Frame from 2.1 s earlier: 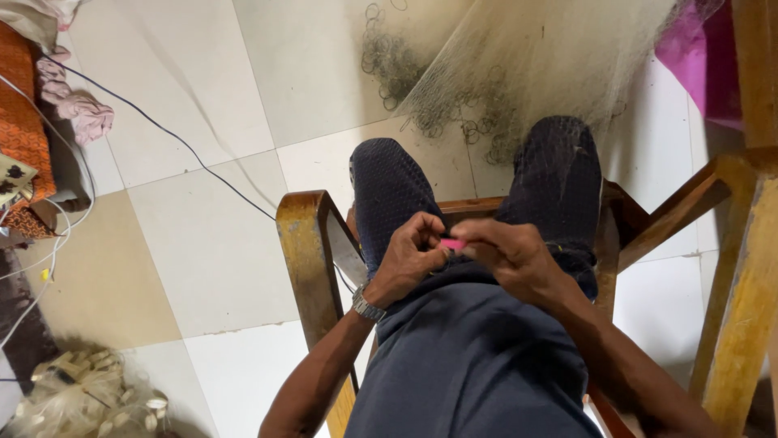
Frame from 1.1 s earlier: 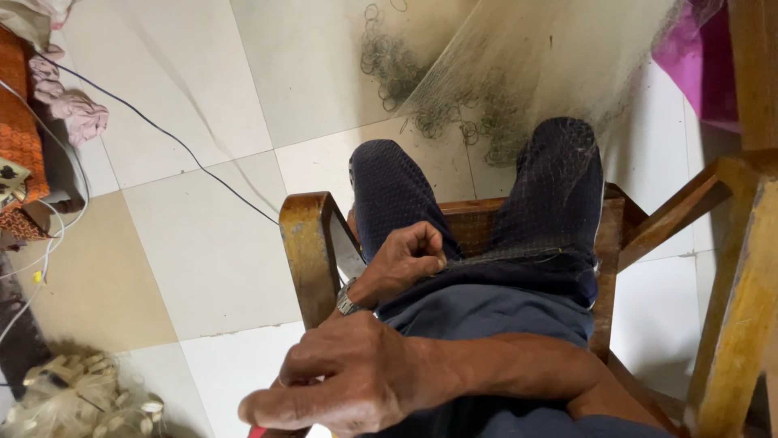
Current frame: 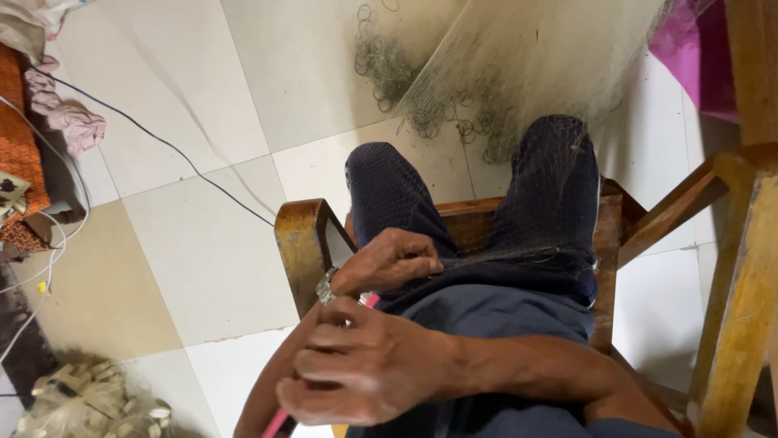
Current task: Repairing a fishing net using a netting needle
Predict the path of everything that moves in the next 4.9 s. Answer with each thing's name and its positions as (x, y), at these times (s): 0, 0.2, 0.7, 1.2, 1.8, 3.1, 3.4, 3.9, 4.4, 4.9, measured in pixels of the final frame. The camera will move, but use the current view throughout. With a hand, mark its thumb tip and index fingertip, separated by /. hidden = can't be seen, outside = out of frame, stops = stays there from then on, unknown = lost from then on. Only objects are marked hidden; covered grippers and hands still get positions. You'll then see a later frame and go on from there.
pink netting needle: (319, 365) (370, 312) (470, 257) (472, 260) (468, 254) (423, 270) (345, 365) (276, 414) (677, 138) (546, 145)
translucent fishing net with rings: (532, 85) (529, 83) (523, 80) (521, 81) (527, 82) (538, 86) (540, 86) (536, 89) (551, 85) (542, 64)
left hand: (440, 265)/(435, 273) (436, 242)/(430, 253) (437, 231)/(437, 240) (435, 237)/(434, 246) (435, 234)/(434, 244) (444, 240)/(440, 248) (447, 248)/(439, 257) (443, 246)/(439, 259) (445, 257)/(438, 253) (459, 204)/(461, 194)
right hand: (284, 391)/(280, 387) (384, 297)/(375, 297) (488, 266)/(479, 255) (492, 268)/(482, 257) (483, 259)/(475, 250) (428, 265)/(432, 267) (356, 345)/(358, 351) (296, 404)/(287, 398) (682, 128)/(693, 139) (550, 154)/(550, 162)

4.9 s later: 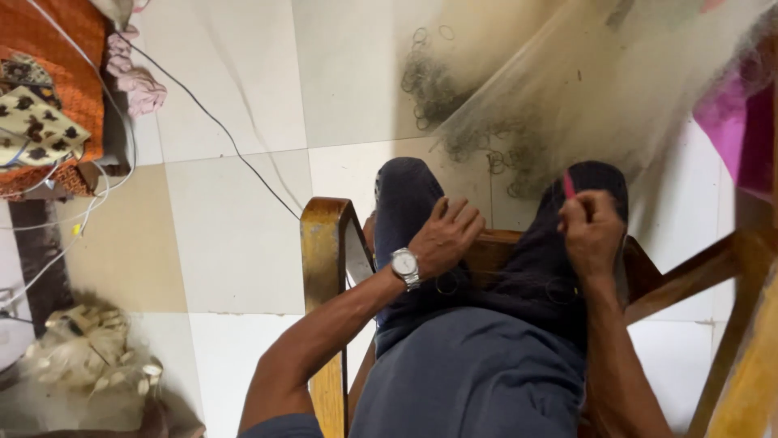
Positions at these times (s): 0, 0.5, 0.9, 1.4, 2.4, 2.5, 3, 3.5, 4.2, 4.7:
pink netting needle: (569, 191) (547, 198) (551, 197) (561, 205) (522, 147) (462, 171) (460, 97) (393, 132) (292, 266) (510, 277)
translucent fishing net with rings: (577, 116) (555, 110) (551, 111) (563, 105) (606, 102) (604, 105) (610, 105) (609, 111) (604, 120) (597, 111)
left hand: (475, 230)/(479, 221) (497, 248)/(500, 248) (501, 243)/(505, 245) (508, 247)/(509, 250) (433, 256)/(442, 235) (447, 249)/(457, 226) (419, 226)/(431, 212) (456, 247)/(459, 246) (452, 279)/(455, 283) (459, 284)/(458, 289)
right hand: (571, 201)/(570, 208) (548, 206)/(551, 203) (550, 208)/(553, 203) (559, 215)/(560, 213) (517, 167)/(514, 153) (466, 189)/(453, 176) (469, 115)/(453, 108) (411, 149)/(393, 134) (318, 271)/(304, 270) (529, 290)/(515, 280)

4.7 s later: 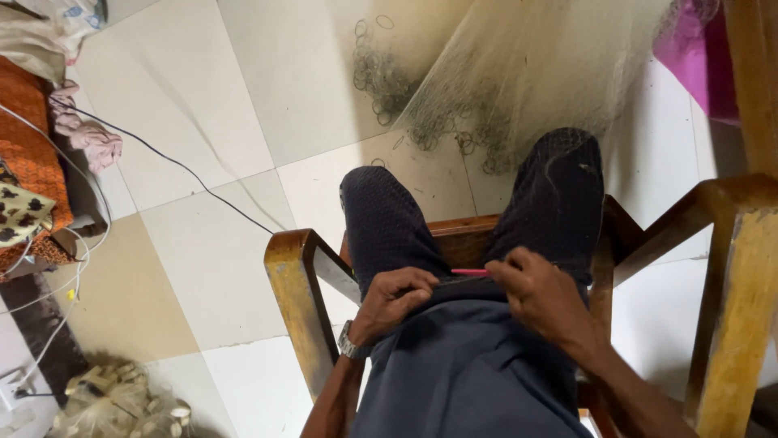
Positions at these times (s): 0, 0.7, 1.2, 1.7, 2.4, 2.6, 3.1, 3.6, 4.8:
pink netting needle: (481, 271) (442, 266) (373, 193) (273, 208) (269, 217) (268, 218) (290, 262) (444, 262) (435, 262)
left hand: (430, 292)/(431, 296) (432, 305)/(433, 307) (422, 263)/(419, 271) (420, 260)/(422, 265) (414, 256)/(416, 257) (415, 254)/(415, 256) (419, 249)/(420, 255) (421, 250)/(419, 253) (432, 265)/(432, 269)
right hand: (502, 281)/(488, 273) (457, 275)/(446, 261) (381, 198)/(379, 204) (291, 208)/(279, 204) (288, 217)/(270, 211) (288, 217)/(270, 213) (281, 272)/(277, 265) (455, 273)/(448, 264) (436, 273)/(434, 268)

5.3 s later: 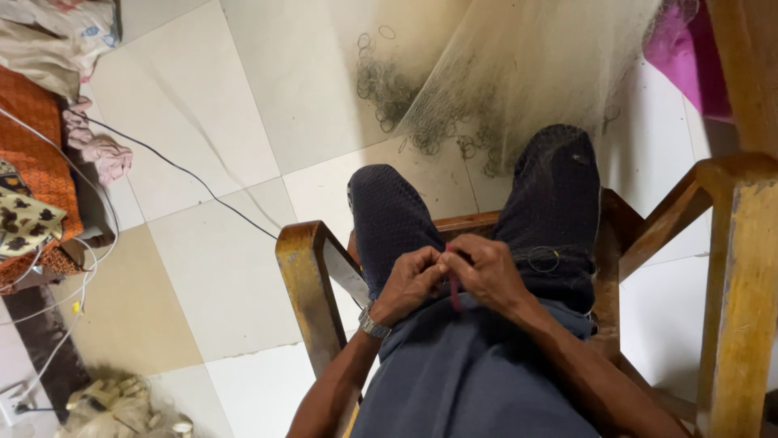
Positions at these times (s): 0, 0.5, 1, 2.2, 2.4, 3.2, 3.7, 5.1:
pink netting needle: (452, 277) (368, 191) (237, 268) (464, 258) (460, 260) (348, 284) (275, 278) (338, 312)
left hand: (445, 265)/(446, 270) (434, 256)/(433, 266) (427, 262)/(428, 266) (425, 243)/(425, 250) (425, 245)/(425, 252) (421, 260)/(424, 249) (431, 265)/(429, 261) (423, 236)/(425, 240)
right hand: (442, 254)/(446, 251) (386, 196)/(366, 194) (248, 268)/(230, 271) (473, 262)/(459, 254) (469, 264)/(456, 256) (357, 282)/(337, 276) (269, 283)/(262, 288) (351, 323)/(325, 318)

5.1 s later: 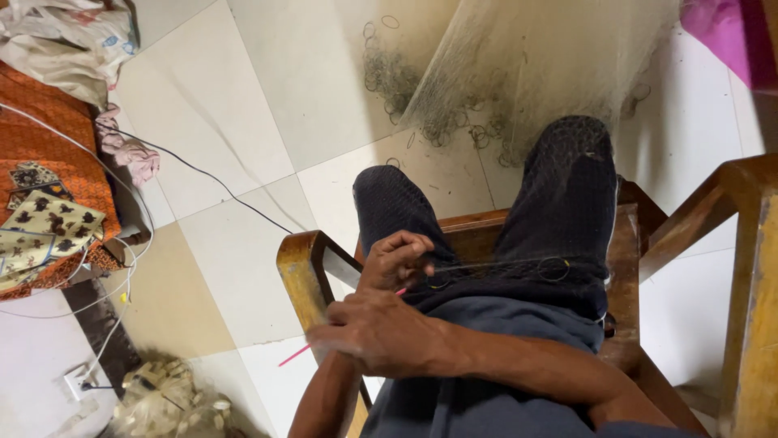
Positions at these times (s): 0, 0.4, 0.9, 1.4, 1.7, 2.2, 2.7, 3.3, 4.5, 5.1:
pink netting needle: (328, 333) (317, 376) (314, 381) (309, 387) (306, 381) (305, 368) (313, 378) (464, 263) (317, 390) (309, 377)
translucent fishing net with rings: (541, 80) (539, 79) (542, 81) (529, 82) (523, 81) (524, 82) (523, 85) (517, 88) (512, 94) (511, 92)
left hand: (421, 246)/(424, 249) (427, 232)/(437, 235) (427, 236)/(430, 244) (419, 237)/(420, 249) (415, 229)/(415, 247) (410, 234)/(413, 241) (408, 268)/(413, 247) (411, 271)/(419, 254) (406, 266)/(412, 257) (420, 263)/(410, 259)
right hand: (342, 343)/(314, 341) (338, 377)/(302, 384) (332, 386)/(299, 385) (335, 386)/(297, 392) (332, 377)/(292, 384) (317, 367)/(291, 371) (337, 372)/(306, 381) (483, 265)/(455, 257) (311, 386)/(301, 404) (310, 373)/(296, 388)

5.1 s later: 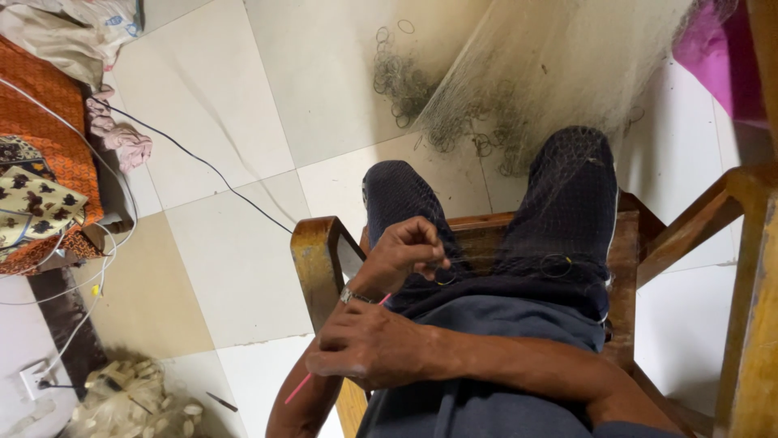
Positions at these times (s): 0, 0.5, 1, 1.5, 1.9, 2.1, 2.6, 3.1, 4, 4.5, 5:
pink netting needle: (333, 354) (327, 347) (309, 312) (312, 311) (315, 313) (336, 313) (402, 186) (370, 171) (469, 269) (459, 268) (459, 266)
translucent fishing net with rings: (547, 88) (551, 87) (552, 87) (565, 87) (572, 87) (571, 88) (563, 87) (555, 85) stops
left hand: (442, 251)/(433, 246) (437, 260)/(433, 251) (436, 275)/(436, 252) (440, 266)/(434, 250) (441, 262)/(433, 250) (434, 260)/(430, 249) (435, 256)/(433, 242) (433, 254)/(432, 243) (438, 250)/(429, 239) stops
right hand: (334, 351)/(320, 364) (328, 341)/(311, 359) (331, 302)/(301, 317) (327, 299)/(302, 313) (333, 311)/(309, 317) (329, 309)/(321, 315) (423, 200)/(400, 181) (379, 182)/(359, 165) (480, 277)/(471, 267) (467, 279)/(460, 272) (468, 279)/(463, 271)

